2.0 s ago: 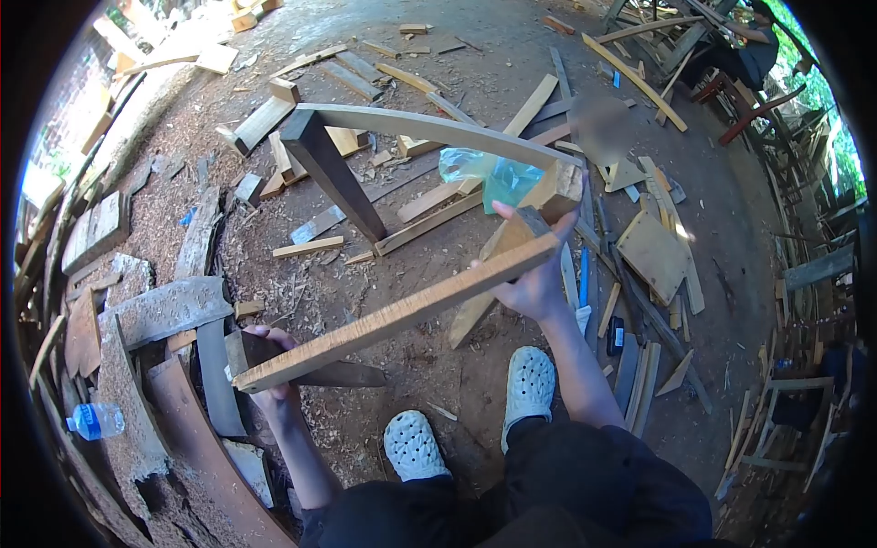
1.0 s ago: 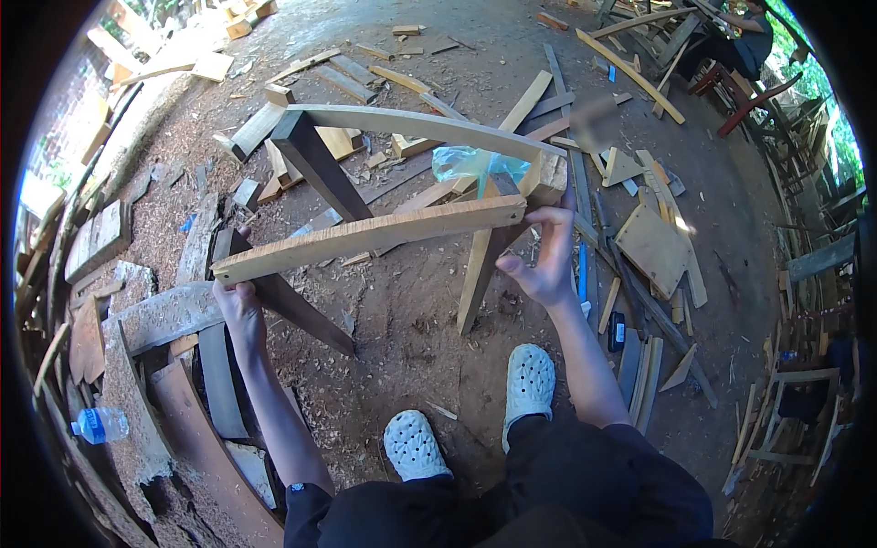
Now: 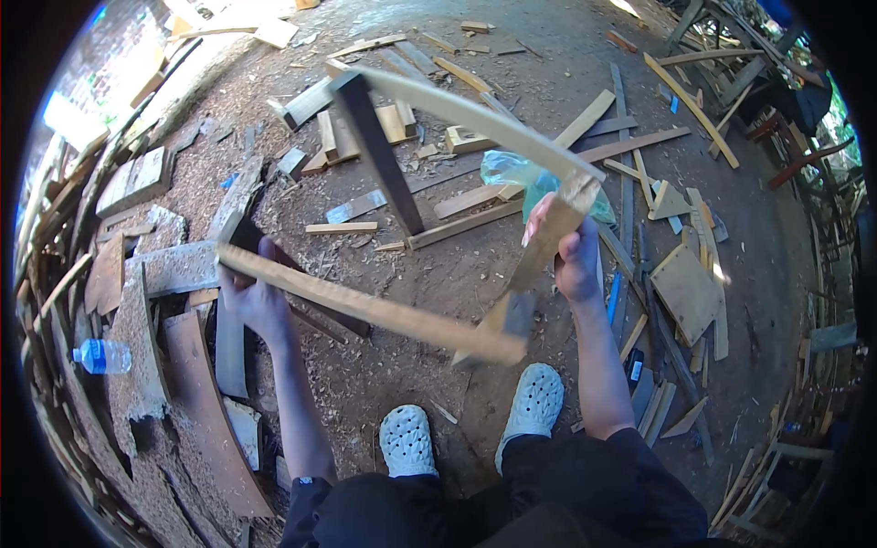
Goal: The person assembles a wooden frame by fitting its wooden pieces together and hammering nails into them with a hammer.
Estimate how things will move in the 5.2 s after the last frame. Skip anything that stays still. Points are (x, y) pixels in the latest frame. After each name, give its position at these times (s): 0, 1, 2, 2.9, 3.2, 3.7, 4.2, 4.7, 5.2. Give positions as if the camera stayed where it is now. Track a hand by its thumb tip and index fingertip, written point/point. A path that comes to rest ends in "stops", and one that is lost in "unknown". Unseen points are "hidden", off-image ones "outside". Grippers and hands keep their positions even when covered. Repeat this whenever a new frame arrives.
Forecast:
wooden frame section with dark grey legs: (367, 307) (372, 304) (466, 291) (375, 293) (389, 308) (410, 308) (433, 310) (434, 317) (449, 299)
wooden frame section with thick pale leg: (473, 119) (509, 280) (482, 265) (478, 282) (466, 288) (455, 310) (426, 317) (424, 314) (448, 292)
thin wooden slat: (304, 315) (392, 282) hidden (364, 353) (371, 362) (390, 367) (397, 383) (413, 388) (406, 393)
left hand: (262, 244)/(242, 236) (387, 200)/(387, 207) (426, 240)/(407, 250) (372, 285)/(356, 265) (391, 308)/(379, 285) (410, 311)/(399, 283) (435, 327)/(423, 304) (443, 335)/(413, 325) (446, 345)/(421, 336)
right hand: (576, 249)/(536, 209) (508, 142)/(492, 162) (482, 181)/(467, 173) (485, 201)/(470, 199) (473, 205)/(461, 205) (454, 234)/(443, 231) (426, 287)/(440, 259) (429, 268)/(439, 255) (421, 215)/(430, 216)

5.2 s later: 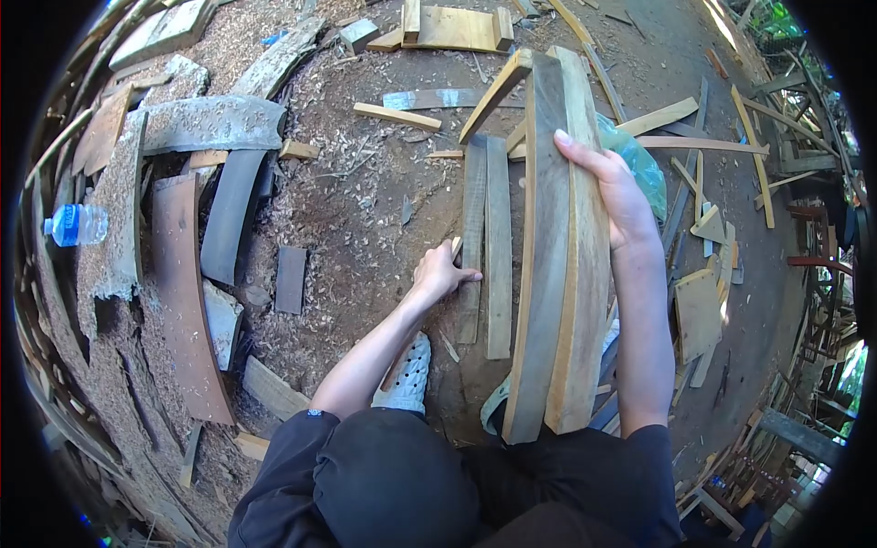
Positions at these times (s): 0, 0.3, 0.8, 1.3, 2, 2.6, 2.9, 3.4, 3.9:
wooden frame section with dark grey legs: (544, 240) (519, 242) (511, 252) (538, 234) (544, 234) (536, 223) (534, 218) (536, 213) (535, 181)
wooden frame section with thick pale leg: (586, 240) (558, 241) (554, 236) (576, 231) (582, 235) (572, 226) (570, 227) (570, 225) (570, 195)
thin wooden slat: (418, 318) (431, 322) (436, 317) (440, 312) (427, 304) (475, 263) (472, 261) (440, 218) (402, 149)
left hand: (478, 278)/(452, 259) (490, 283)/(462, 263) (488, 289)/(464, 263) (489, 293)/(464, 267) (495, 242)/(478, 244) (537, 197)/(521, 173) (541, 201)/(516, 172) (531, 174)/(511, 184) (546, 126)/(518, 153)
right hand: (560, 137)/(547, 140) (538, 167)/(536, 159) (527, 270)/(528, 246) (572, 192)/(555, 180) (587, 185)/(560, 173) (573, 191)/(554, 177) (569, 188)/(566, 159) (554, 191)/(547, 167) (551, 173)/(536, 165)

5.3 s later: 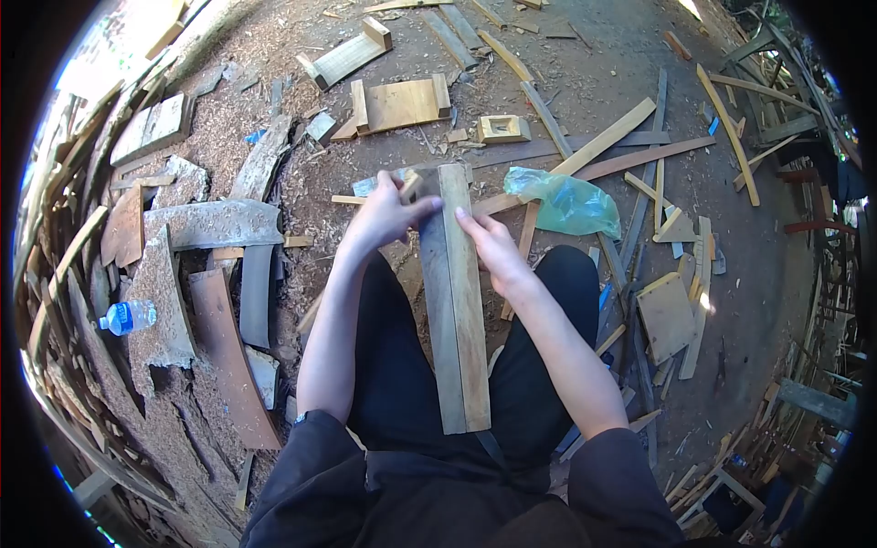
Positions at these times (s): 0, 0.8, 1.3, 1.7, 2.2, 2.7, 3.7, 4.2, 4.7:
wooden frame section with dark grey legs: (438, 295) (360, 299) (358, 304) (377, 306) (390, 312) stops
wooden frame section with thick pale leg: (467, 295) (485, 280) (490, 284) (501, 284) (486, 286) (482, 291) (494, 279) stops
thin wooden slat: (354, 256) (287, 258) (289, 258) (297, 273) (287, 259) (387, 185) (403, 158) stops
left hand: (431, 195)/(391, 178) (326, 213)/(311, 210) (329, 216)/(320, 213) (353, 224)/(336, 227) (371, 196)/(322, 182) (470, 164)/(471, 153) (481, 151)/(485, 139) stops
right hand: (457, 211)/(456, 226) (490, 191)/(477, 211) (487, 195)/(477, 212) (498, 190)/(487, 206) (486, 204)/(494, 191) (482, 207)/(487, 189) (510, 184)/(506, 179) (501, 151)/(495, 152) (505, 142)/(491, 147)

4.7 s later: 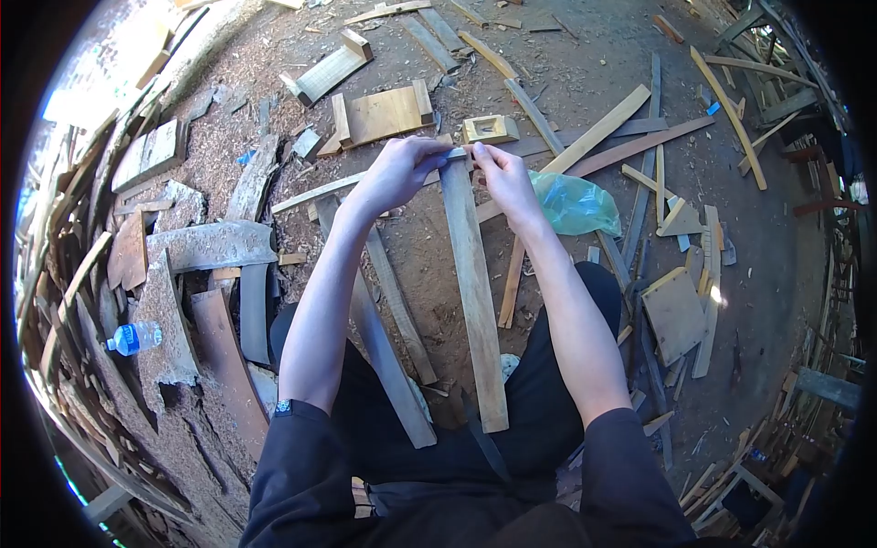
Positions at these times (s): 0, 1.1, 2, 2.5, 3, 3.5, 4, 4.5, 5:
wooden frame section with dark grey legs: (370, 326) (370, 326) (370, 326) (370, 326) (370, 326) (371, 319) (320, 306) (316, 320) (322, 313)
thin wooden slat: (370, 174) (374, 175) (369, 174) (368, 174) (363, 173) (367, 172) (365, 160) (365, 167) (383, 161)
left hand: (444, 162)/(451, 146) (443, 161)/(449, 149) (449, 161)/(453, 148) (448, 164)/(452, 148) (440, 161)/(440, 134) (350, 254)/(329, 255) (296, 227)/(306, 222) (296, 240)/(308, 233) (301, 235)/(300, 232)
right hand: (476, 144)/(463, 150) (474, 141)/(459, 147) (459, 150)/(465, 153) (482, 133)/(466, 148) (456, 145)/(458, 151) (459, 146)/(460, 151) (465, 143)/(463, 148) (463, 143)/(461, 147) (480, 142)/(479, 147)

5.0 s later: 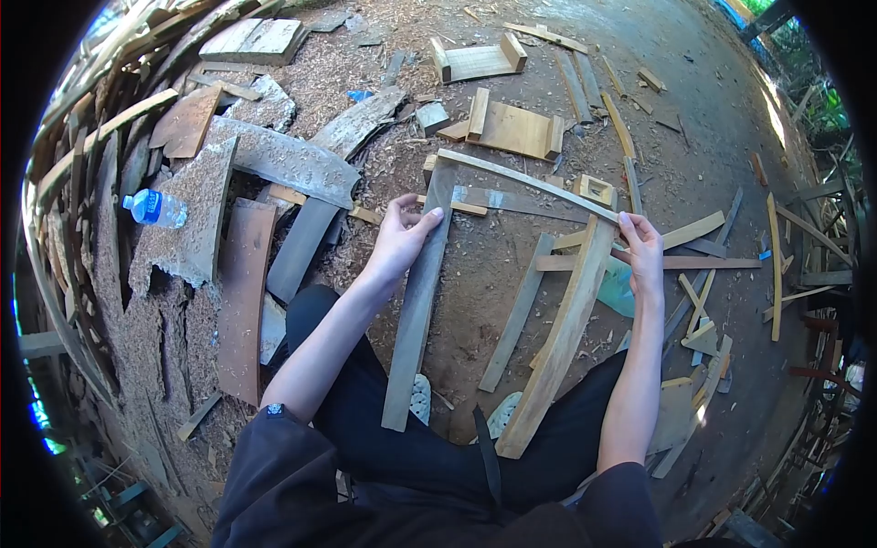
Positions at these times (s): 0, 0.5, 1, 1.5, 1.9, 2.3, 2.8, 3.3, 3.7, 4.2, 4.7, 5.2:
thin wooden slat: (532, 181) (523, 179) (524, 179) (530, 183) (527, 182) (528, 182) (533, 183) (527, 181) (535, 186) (550, 191) (560, 198) (557, 197)
left hand: (439, 207)/(424, 201) (441, 154)/(442, 153) (431, 150)/(434, 151) (437, 153)/(441, 157) (435, 150)/(429, 155) (428, 148)/(420, 155) (493, 161)/(478, 127) (601, 219)/(597, 206) (600, 222)/(593, 208) (600, 219)/(597, 208) (607, 225)/(603, 212) (605, 226)/(602, 211)
right hand: (622, 214)/(616, 215) (615, 209)/(610, 210) (614, 208)/(609, 210) (617, 211)/(615, 215) (617, 212)/(610, 224) (618, 212)/(609, 221) (614, 209)/(609, 219) (599, 237)/(604, 248) (573, 281)/(588, 267) (586, 288)/(604, 267) (589, 293)/(600, 273) (586, 292)/(597, 274)

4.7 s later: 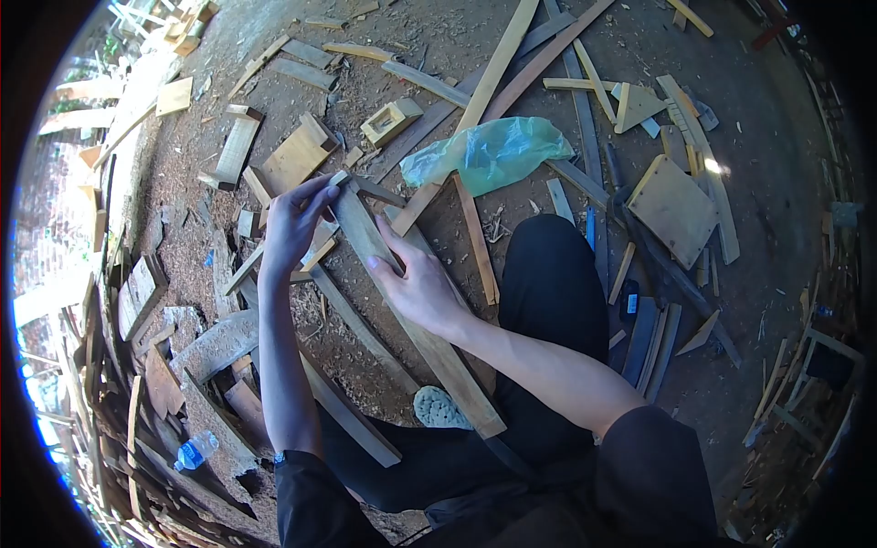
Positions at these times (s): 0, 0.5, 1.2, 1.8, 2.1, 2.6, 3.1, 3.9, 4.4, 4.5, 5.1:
wooden frame section with thick pale leg: (417, 312) (411, 315) (412, 317) (395, 325) stops
thin wooden slat: (277, 233) (273, 237) (278, 236) (277, 238) (277, 236) (277, 231) (285, 232) (295, 249) (323, 290) (338, 313) (395, 377)
green plastic bag: (491, 153) (491, 153) (491, 153) (491, 153) (491, 153) (499, 129) (516, 132) (521, 138) (529, 141) (529, 143) (546, 135)
left hand: (335, 189)/(334, 177) (334, 192)/(331, 178) (331, 195)/(330, 180) (331, 200)/(327, 177) (335, 206)/(323, 175) (331, 211)/(311, 176) (333, 216)/(310, 185) (347, 208)/(327, 191) (339, 268)/(315, 228) (344, 282)/(320, 240) (446, 234)/(453, 209)
right hand: (373, 261)/(383, 222) (370, 264)/(384, 224) (364, 267)/(389, 223) (474, 134)/(481, 135) (436, 174)/(429, 144) (478, 80)/(476, 84) (515, 68)/(507, 73) (524, 75)/(516, 72) (537, 85)/(534, 80) (538, 87)/(535, 80) (576, 84)/(564, 82)

